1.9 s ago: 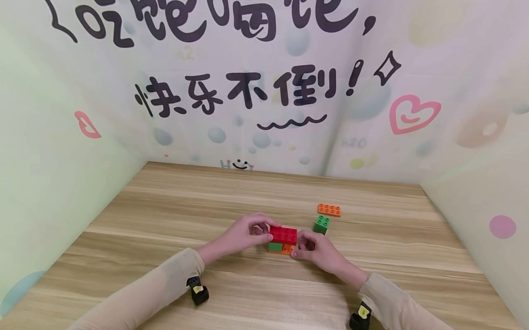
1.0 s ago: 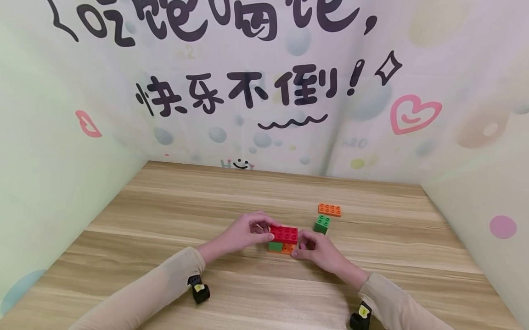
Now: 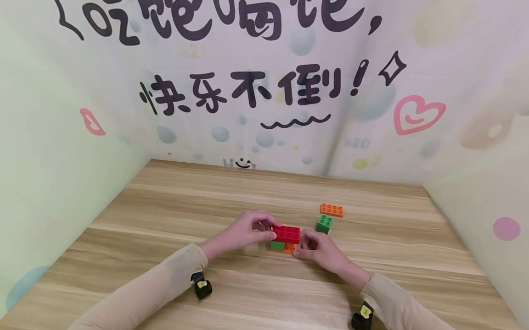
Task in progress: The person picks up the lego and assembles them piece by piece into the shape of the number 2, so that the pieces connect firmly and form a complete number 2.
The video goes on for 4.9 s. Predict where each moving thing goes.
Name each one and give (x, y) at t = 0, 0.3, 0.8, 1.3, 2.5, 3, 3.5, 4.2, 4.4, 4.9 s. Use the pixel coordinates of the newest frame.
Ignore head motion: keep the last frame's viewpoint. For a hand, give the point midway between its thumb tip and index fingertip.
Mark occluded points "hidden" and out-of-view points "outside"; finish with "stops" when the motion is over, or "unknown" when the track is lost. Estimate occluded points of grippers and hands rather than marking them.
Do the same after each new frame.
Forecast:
right hand: (293, 248) (293, 249) (293, 248) (293, 248) (294, 248) (293, 248) (293, 248) (293, 249) (293, 248) (301, 240)

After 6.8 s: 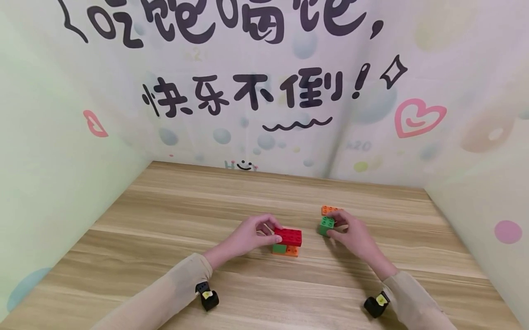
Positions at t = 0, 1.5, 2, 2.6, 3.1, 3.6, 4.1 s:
green square lego brick: (326, 226) (319, 212) (312, 212) (304, 218) (302, 222) stops
right hand: (326, 223) (319, 212) (313, 212) (304, 218) stops

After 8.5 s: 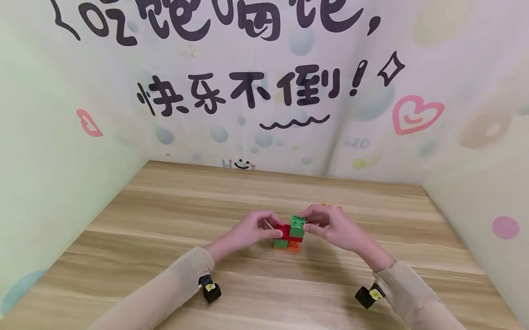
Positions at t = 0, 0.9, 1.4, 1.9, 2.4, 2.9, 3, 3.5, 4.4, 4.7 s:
right hand: (299, 224) (298, 223) (298, 223) (301, 221) (315, 209) (326, 202) (327, 201) (328, 203) (329, 209) (329, 210)

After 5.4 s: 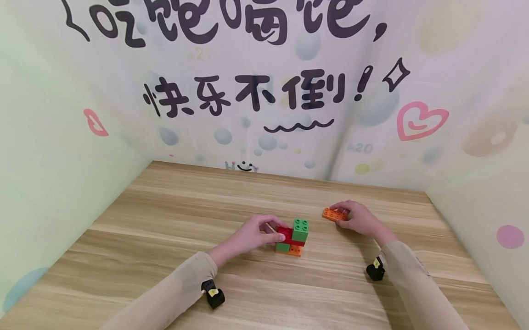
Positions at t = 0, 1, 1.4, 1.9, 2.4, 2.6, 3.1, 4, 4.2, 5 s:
flat orange lego plate: (335, 215) (336, 209) (332, 206) (328, 202) (321, 199) (317, 199) (311, 200) (301, 209) (299, 211) (296, 221)
right hand: (332, 215) (334, 209) (332, 207) (328, 203) (321, 201) (318, 201) (311, 203) (301, 212) (299, 215) (295, 224)

